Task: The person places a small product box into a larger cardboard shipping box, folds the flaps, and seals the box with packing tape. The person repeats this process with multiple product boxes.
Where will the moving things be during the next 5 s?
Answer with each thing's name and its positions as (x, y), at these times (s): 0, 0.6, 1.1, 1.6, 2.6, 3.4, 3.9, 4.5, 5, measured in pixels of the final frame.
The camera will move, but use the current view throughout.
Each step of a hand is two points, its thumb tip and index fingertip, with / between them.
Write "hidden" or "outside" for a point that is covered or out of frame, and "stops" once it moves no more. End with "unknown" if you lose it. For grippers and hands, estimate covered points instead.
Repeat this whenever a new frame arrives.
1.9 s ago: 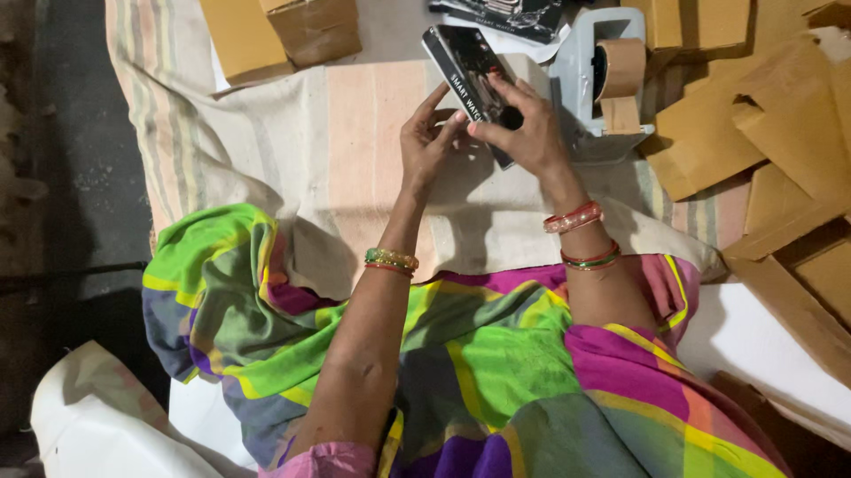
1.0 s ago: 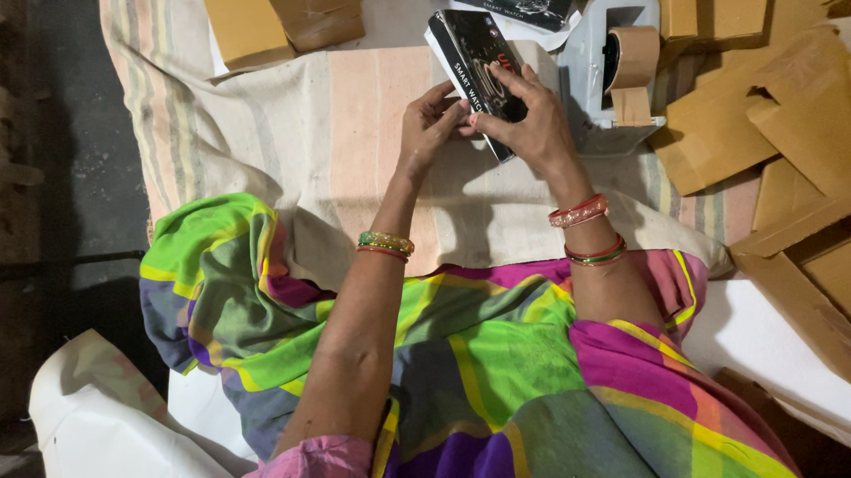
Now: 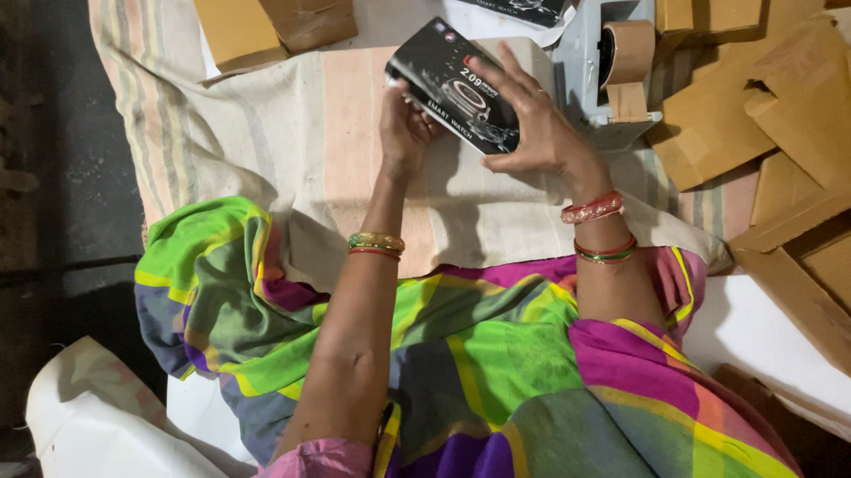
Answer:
black smart watch box: (459, 88) (510, 103) (508, 98) (509, 97) (509, 96) (503, 95) (487, 94) stops
left hand: (411, 82)/(433, 80) (443, 93)/(449, 78) (452, 109)/(456, 78) (449, 109)/(455, 90) (447, 110)/(449, 60) (439, 111)/(441, 53) (425, 102)/(405, 50) (416, 98)/(404, 51) (414, 91)/(405, 51)
right hand: (489, 159)/(478, 67) (466, 154)/(468, 47) (468, 169)/(455, 81) (471, 168)/(456, 83) (466, 165)/(453, 91) (461, 153)/(458, 70) (559, 83)/(610, 6) (599, 80)/(642, 17) (597, 82)/(641, 21)

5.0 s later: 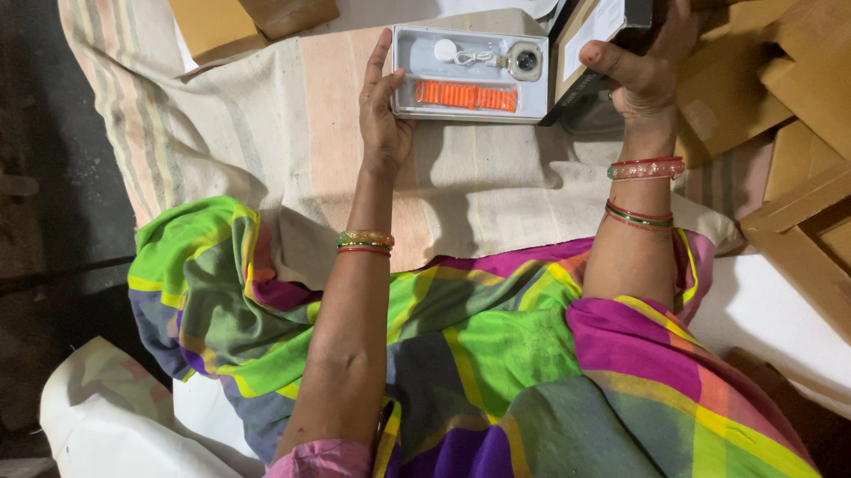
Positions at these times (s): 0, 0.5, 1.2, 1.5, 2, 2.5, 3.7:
black smart watch box: (475, 76) (472, 76) (468, 79) (467, 81) (473, 83) (474, 84) (528, 37)
small flat cardboard box: hidden hidden hidden hidden outside outside (476, 111)
left hand: (399, 77)/(388, 34) (367, 63)/(397, 51) (416, 82)/(405, 49) (416, 85)/(407, 52) (418, 86)/(408, 54) (421, 89)/(409, 56) (435, 59)/(427, 41)
right hand: (591, 57)/outside (533, 81)/outside (469, 156)/(488, 27) (469, 127)/(494, 19) outside outside (600, 26)/(600, 10)

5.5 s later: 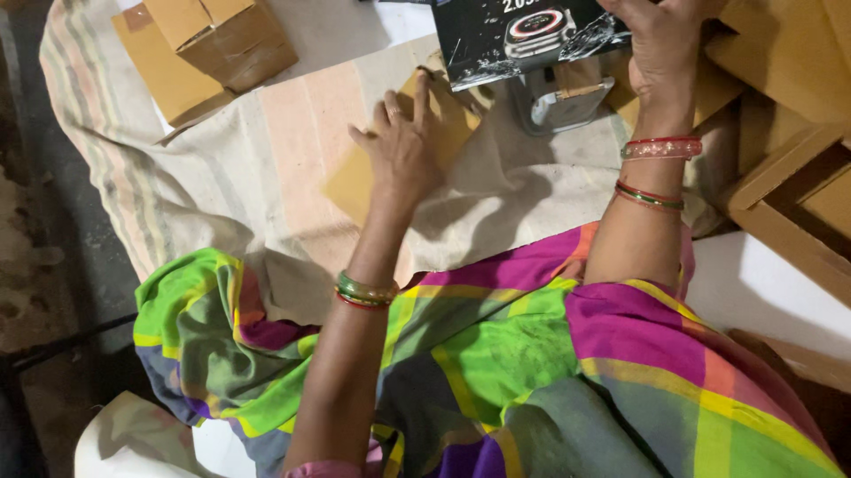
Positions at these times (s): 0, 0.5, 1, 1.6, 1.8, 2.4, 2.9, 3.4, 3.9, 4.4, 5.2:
black smart watch box: (532, 24) (528, 34) (524, 45) (530, 70) (528, 70) (525, 69) (531, 63) (526, 71) (520, 77) (525, 76) (659, 36)
small flat cardboard box: (399, 149) (371, 133) (375, 133) (376, 130) (375, 128) (374, 129) (377, 124) (373, 125) (370, 126) (370, 123) (465, 123)
left hand: (437, 172)/(421, 72) (444, 113)/(438, 78) (465, 147)/(427, 51) (471, 153)/(422, 52) (473, 157)/(429, 48) (470, 169)/(436, 48) (460, 172)/(434, 43) (457, 171)/(432, 45) (457, 173)/(432, 48) (435, 171)/(408, 52) (532, 163)/(436, 52)

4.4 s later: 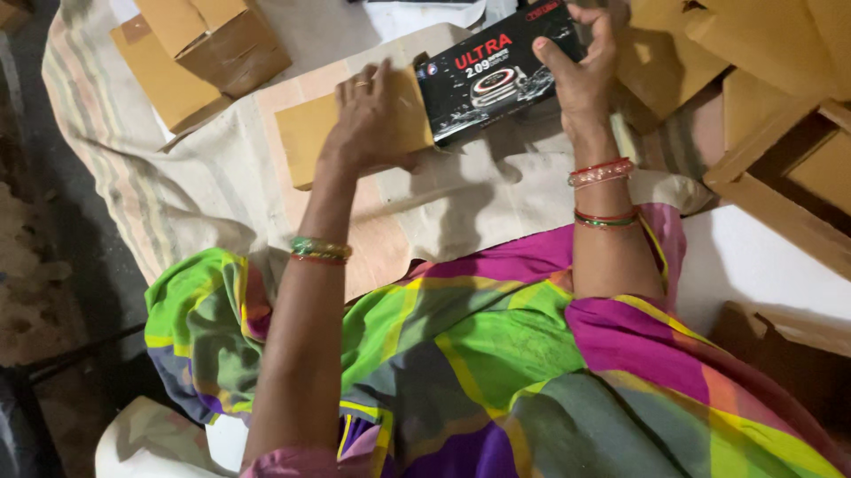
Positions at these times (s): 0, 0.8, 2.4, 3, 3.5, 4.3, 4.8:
black smart watch box: (500, 72) (605, 17) (502, 54) (536, 38) outside outside outside
small flat cardboard box: (356, 129) (442, 120) (345, 21) stops
cardboard shipping box with flaps: (798, 179) (798, 179) (798, 179) (815, 97) (430, 29) (404, 113) (432, 105)
left hand: (421, 170)/(386, 57) (504, 151)/(400, 50) outside (753, 99)/(753, 84) (279, 82)/(291, 82) (362, 129)/(360, 120) (452, 142)/(442, 50)
right hand: (536, 44)/(568, 18) outside/(745, 0) outside outside outside outside outside

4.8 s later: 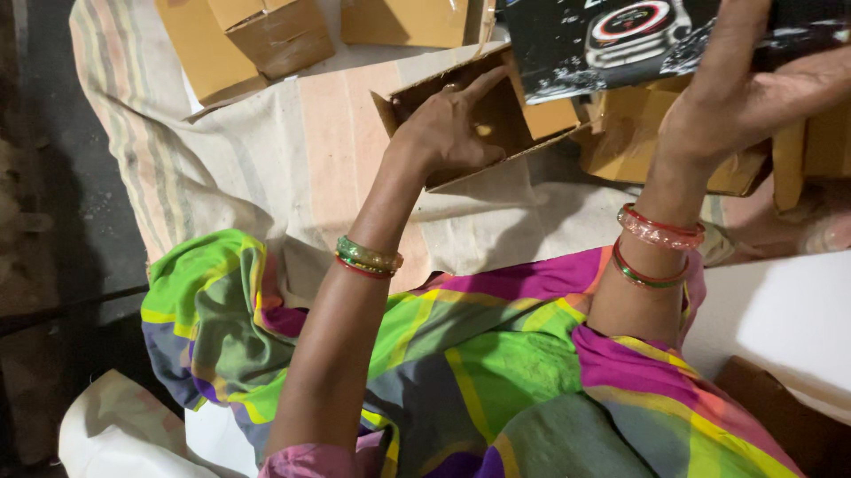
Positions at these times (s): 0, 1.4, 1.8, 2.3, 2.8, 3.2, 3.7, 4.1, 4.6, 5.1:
black smart watch box: (645, 27) (548, 79) (475, 86) (453, 110) (436, 109) (442, 106) (451, 119) (447, 131) (442, 161) (457, 129)
cardboard shipping box with flaps: (479, 117) (454, 119) (433, 122) (429, 132) (429, 132) (429, 132) (427, 137) (429, 139) (430, 160) (470, 129)
left hand: (493, 156)/(497, 64) (454, 43)/(465, 57) (490, 75)/(441, 39) (403, 100)/(391, 77) (429, 124)/(404, 88) (472, 152)/(441, 41) (481, 171)/(467, 65) (495, 133)/(459, 80) (425, 111)/(441, 100) (433, 166)/(423, 100)
right hand: outside/(827, 7) (594, 44)/(637, 10) (497, 61)/(534, 30) (506, 61)/(523, 44) (463, 93)/(483, 70) (490, 93)/(484, 83) (519, 77)/(502, 44) (507, 76)/(518, 82) (505, 79)/(515, 105) (537, 89)/(560, 57)

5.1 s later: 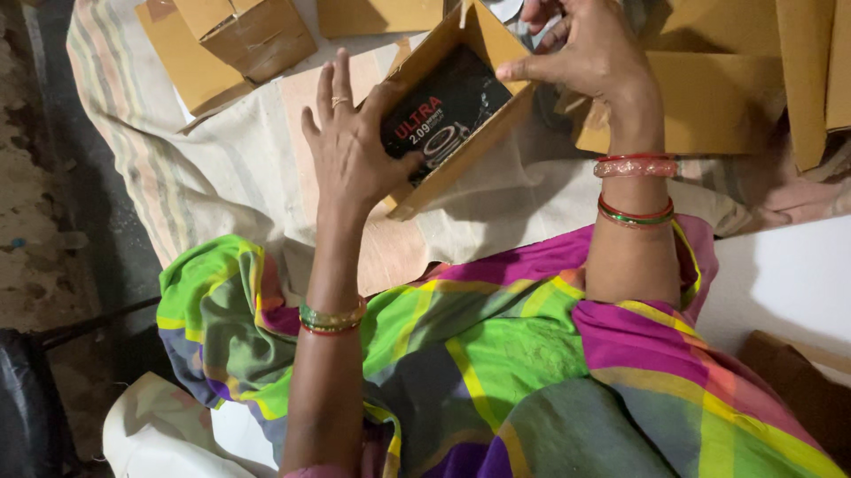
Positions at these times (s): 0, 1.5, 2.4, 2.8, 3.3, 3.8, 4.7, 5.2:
cardboard shipping box with flaps: (445, 117) (434, 124) (442, 121) (432, 118) (434, 120) (429, 128) (435, 122) (436, 120)
left hand: (413, 159)/(393, 92) (374, 138)/(361, 109) (402, 150)/(397, 143) (432, 139)/(414, 127) (452, 138)/(423, 108) (453, 135)/(389, 99) (442, 161)/(437, 120) (431, 129)/(440, 128)
right hand: (510, 67)/(532, 30) (489, 110)/(503, 23) (483, 115)/(457, 83) (465, 115)/(450, 94) (453, 104)/(452, 95) (442, 126)/(440, 120) (456, 101)/(450, 98) (474, 123)/(448, 120)

